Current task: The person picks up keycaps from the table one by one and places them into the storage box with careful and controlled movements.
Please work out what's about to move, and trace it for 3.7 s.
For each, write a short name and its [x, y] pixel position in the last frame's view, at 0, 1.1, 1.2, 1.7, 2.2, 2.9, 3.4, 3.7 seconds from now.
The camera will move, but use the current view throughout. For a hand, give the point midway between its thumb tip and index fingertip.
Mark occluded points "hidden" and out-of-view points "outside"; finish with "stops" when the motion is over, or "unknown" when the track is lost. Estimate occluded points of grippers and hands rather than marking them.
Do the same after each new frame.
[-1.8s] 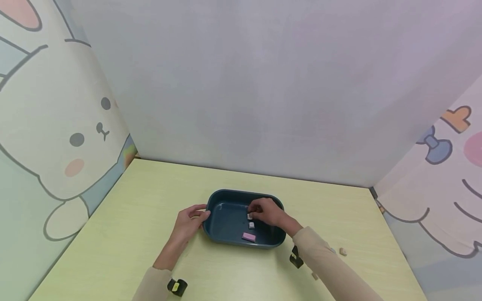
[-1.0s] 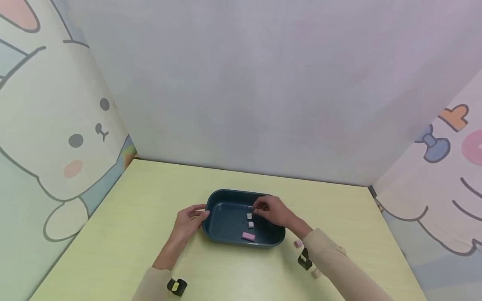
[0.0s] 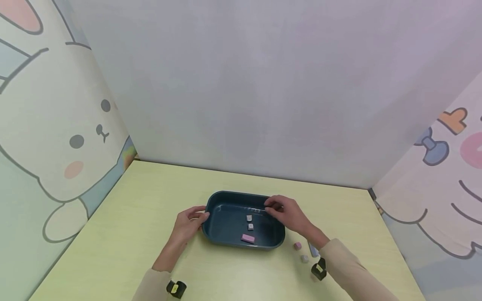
right hand: [266, 210] [283, 212] [285, 212] [292, 218] [298, 227] [299, 237] [299, 243] [298, 245]

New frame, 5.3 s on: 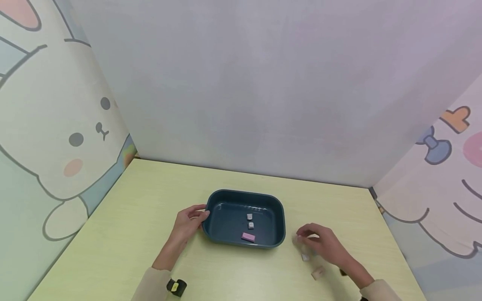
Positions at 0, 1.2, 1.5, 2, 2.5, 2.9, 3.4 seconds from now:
small pink keycap: [299, 237] [300, 223] [297, 219] [291, 216] [284, 212] [279, 210] [271, 209]
right hand: [300, 240] [301, 225] [298, 222] [292, 218] [286, 214] [279, 213] [271, 210]

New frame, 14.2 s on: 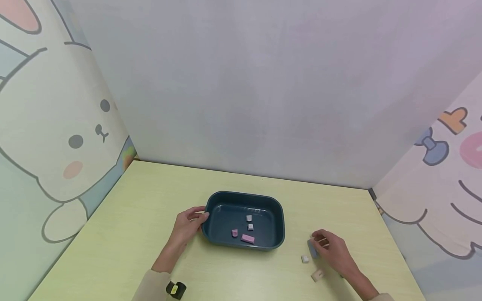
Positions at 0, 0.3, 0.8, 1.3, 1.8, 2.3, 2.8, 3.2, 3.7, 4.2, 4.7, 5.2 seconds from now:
long light blue keycap: [313, 248] [312, 247] [312, 245] [312, 240] [310, 235] [306, 227] [301, 223] [297, 219] [291, 215] [284, 213] [275, 211] [270, 210]
right hand: [314, 244] [314, 244] [313, 241] [313, 236] [311, 229] [307, 223] [303, 219] [298, 215] [291, 212] [284, 208] [276, 207] [270, 206]

